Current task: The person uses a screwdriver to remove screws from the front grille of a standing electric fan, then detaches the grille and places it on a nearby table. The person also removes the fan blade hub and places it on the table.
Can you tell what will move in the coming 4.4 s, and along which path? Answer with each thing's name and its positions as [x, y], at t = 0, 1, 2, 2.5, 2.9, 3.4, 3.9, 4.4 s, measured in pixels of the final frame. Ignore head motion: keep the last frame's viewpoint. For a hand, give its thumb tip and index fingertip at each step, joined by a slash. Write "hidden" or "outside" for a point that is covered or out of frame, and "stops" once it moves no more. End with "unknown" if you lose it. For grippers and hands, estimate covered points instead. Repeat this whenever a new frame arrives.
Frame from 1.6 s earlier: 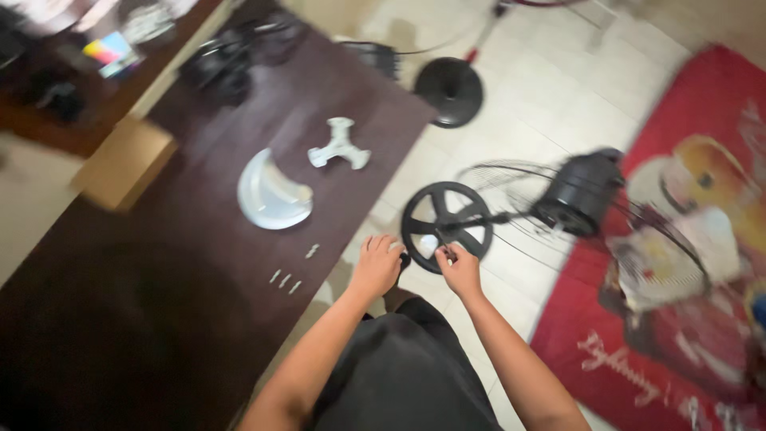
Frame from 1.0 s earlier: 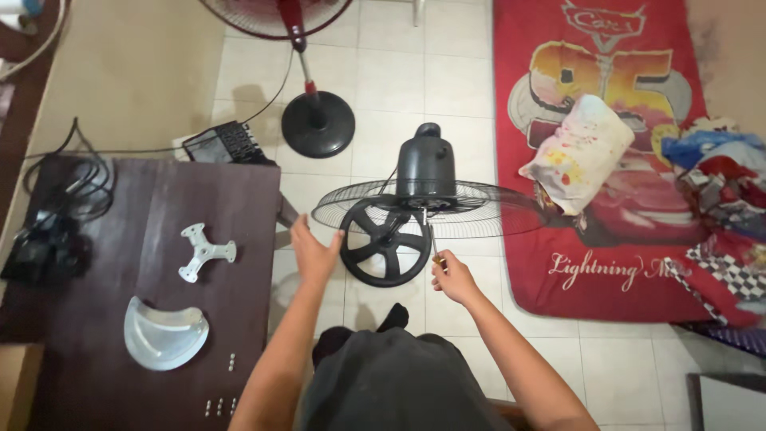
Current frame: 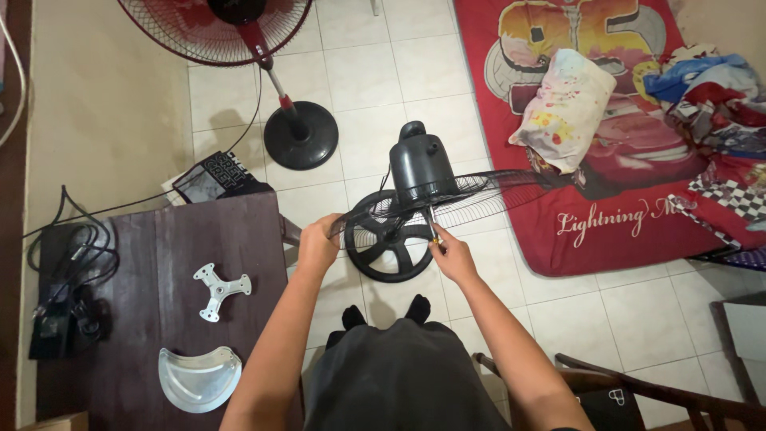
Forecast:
right hand: [431, 244]/[433, 224] [430, 231]/[428, 244] [427, 234]/[437, 238] [428, 241]/[434, 242] [440, 238]/[431, 244] [428, 244]/[437, 246] [422, 244]/[426, 249] [426, 245]/[428, 249]

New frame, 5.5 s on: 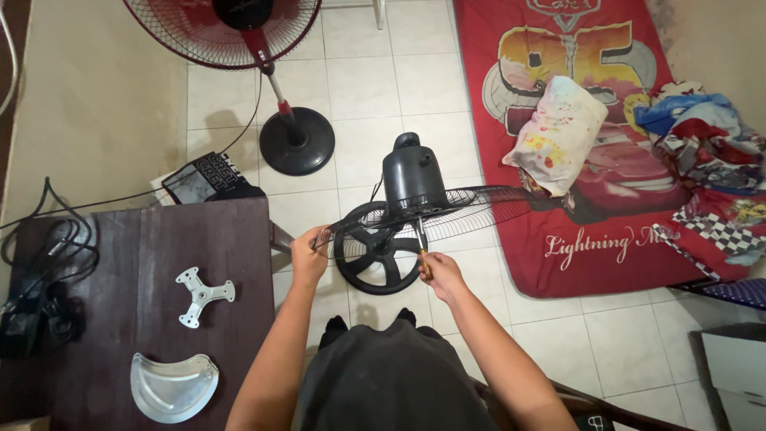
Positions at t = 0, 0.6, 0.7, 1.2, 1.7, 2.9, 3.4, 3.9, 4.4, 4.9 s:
black wire rear fan grille: [418, 214] [418, 214] [418, 215] [419, 215] [417, 212] [424, 235] [429, 232] [415, 207] [412, 216] [420, 229]
yellow and black screwdriver: [424, 260] [425, 251] [425, 251] [425, 251] [422, 252] [436, 308] hidden hidden hidden hidden
left hand: [329, 228]/[330, 227] [330, 231]/[332, 229] [330, 232]/[333, 230] [330, 232]/[332, 229] [326, 231]/[329, 230] [309, 251]/[325, 256] [298, 255]/[318, 260] [273, 247]/[308, 256] [257, 258]/[290, 262] [253, 264]/[285, 265]
right hand: [425, 254]/[421, 259] [425, 254]/[428, 259] [423, 253]/[429, 257] [420, 257]/[425, 258] [419, 256]/[425, 257] [425, 278]/[427, 257] [435, 280]/[434, 253] [435, 274]/[435, 234] [439, 263]/[441, 248] [425, 260]/[424, 239]

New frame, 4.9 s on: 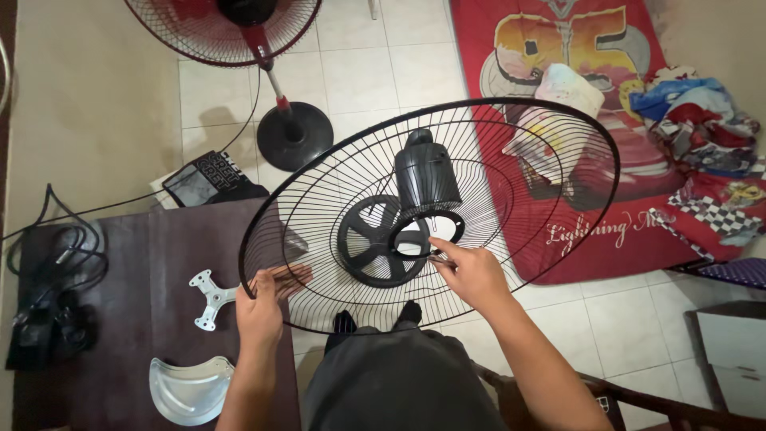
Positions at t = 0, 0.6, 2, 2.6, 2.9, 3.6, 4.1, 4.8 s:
black wire rear fan grille: [427, 230] [420, 228] [234, 415] outside outside outside outside outside
left hand: [262, 269]/[294, 268] [257, 271]/[290, 272] outside outside outside outside outside outside
right hand: [433, 261]/[432, 240] [427, 259]/[425, 247] [317, 308]/[322, 306] outside outside outside outside outside

